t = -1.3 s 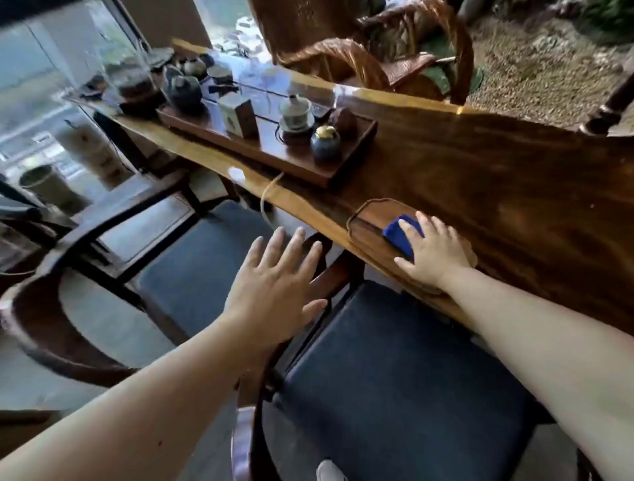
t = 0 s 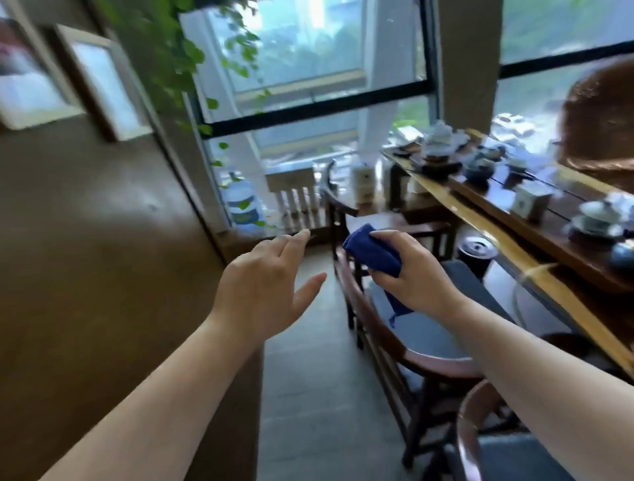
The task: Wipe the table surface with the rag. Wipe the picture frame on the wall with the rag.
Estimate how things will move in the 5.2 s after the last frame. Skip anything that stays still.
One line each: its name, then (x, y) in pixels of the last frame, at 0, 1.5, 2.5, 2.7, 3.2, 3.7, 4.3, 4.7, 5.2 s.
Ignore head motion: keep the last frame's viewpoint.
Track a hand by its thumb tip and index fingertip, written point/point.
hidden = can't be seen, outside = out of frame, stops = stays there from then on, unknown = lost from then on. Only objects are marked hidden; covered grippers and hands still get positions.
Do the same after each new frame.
blue rag: (376, 254) outside outside outside outside outside outside outside outside
left hand: (323, 274)/(301, 241) outside outside outside outside outside outside unknown
right hand: (373, 274)/(372, 236) outside outside outside outside outside outside outside unknown

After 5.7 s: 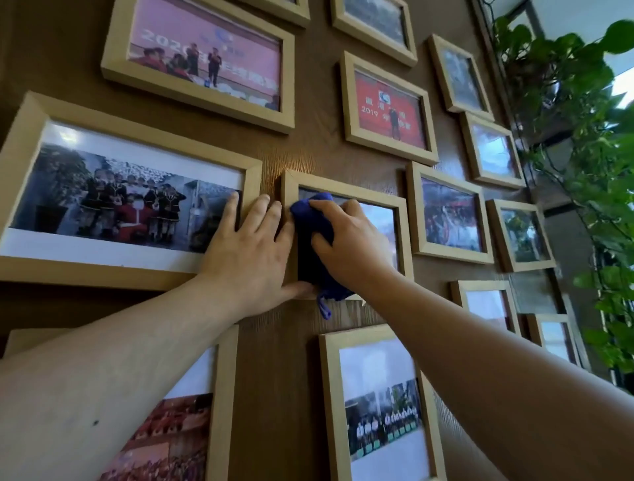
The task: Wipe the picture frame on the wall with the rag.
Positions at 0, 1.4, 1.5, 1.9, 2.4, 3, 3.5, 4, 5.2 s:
blue rag: (312, 233) (356, 262) (330, 266) (365, 273) (389, 264) (188, 197) (74, 168) (222, 199) (91, 226)
left hand: (320, 280)/(290, 207) (327, 289)/(289, 205) (333, 287)/(289, 204) (330, 289)/(289, 207) (316, 282)/(284, 198) (87, 261)/(39, 162) (39, 269)/outside (44, 275)/(12, 194) (47, 278)/(11, 195)
right hand: (313, 231)/(314, 196) (359, 267)/(355, 236) (335, 275)/(326, 243) (370, 284)/(357, 257) (389, 274)/(381, 248) (185, 215)/(180, 169) (69, 184)/(66, 136) (223, 197)/(224, 163) (90, 253)/(91, 213)

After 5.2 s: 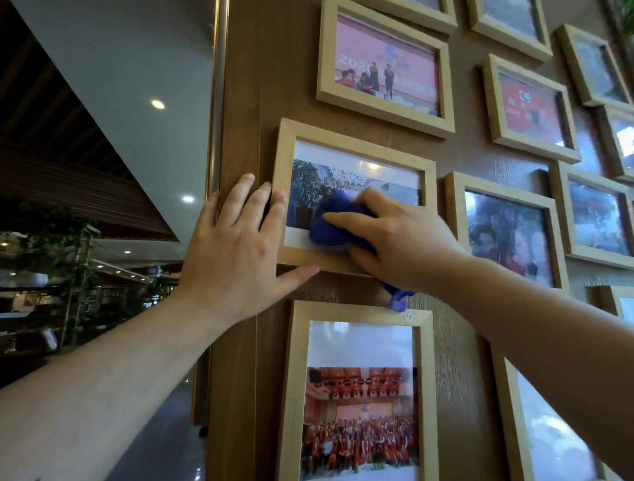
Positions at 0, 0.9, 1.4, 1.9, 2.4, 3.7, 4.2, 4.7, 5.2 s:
blue rag: (339, 222) (451, 288) (329, 351) (407, 354) (369, 378) outside outside (503, 413) outside
left hand: (319, 262)/(275, 197) (298, 322)/(280, 251) (304, 377)/(300, 308) (307, 369)/(298, 307) (298, 356)/(297, 304) (299, 355)/(297, 302) (300, 360)/(299, 302) (458, 468)/(441, 388) outside
right hand: (347, 244)/(331, 212) (449, 308)/(439, 268) (338, 377)/(325, 339) (416, 383)/(398, 343) (376, 409)/(359, 365) outside outside/(402, 473) (537, 447)/(498, 404) outside

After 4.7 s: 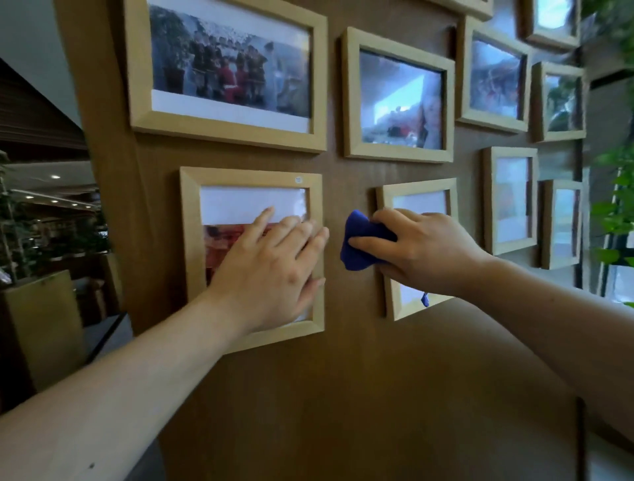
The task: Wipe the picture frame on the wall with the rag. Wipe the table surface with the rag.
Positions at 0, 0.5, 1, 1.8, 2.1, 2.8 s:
blue rag: (364, 241) (547, 251) outside hidden hidden hidden
left hand: (321, 276)/(316, 229) (518, 294)/(505, 259) outside unknown
right hand: (384, 259)/(361, 235) (569, 271)/(544, 249) outside unknown

